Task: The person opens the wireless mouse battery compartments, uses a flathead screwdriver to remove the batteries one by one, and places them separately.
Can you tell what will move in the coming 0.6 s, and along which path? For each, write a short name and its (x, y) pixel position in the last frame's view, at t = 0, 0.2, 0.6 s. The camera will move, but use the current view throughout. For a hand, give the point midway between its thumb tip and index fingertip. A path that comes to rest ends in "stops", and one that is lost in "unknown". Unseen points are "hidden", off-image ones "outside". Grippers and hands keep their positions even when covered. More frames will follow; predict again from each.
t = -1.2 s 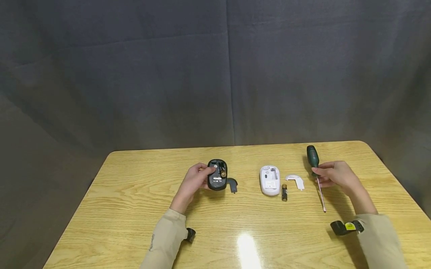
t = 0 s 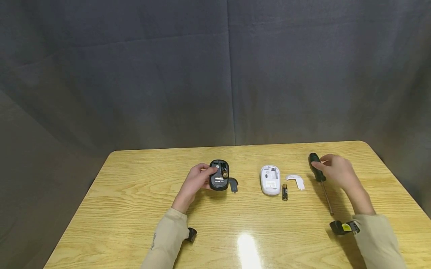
right hand: (312, 160) (306, 153) (287, 145)

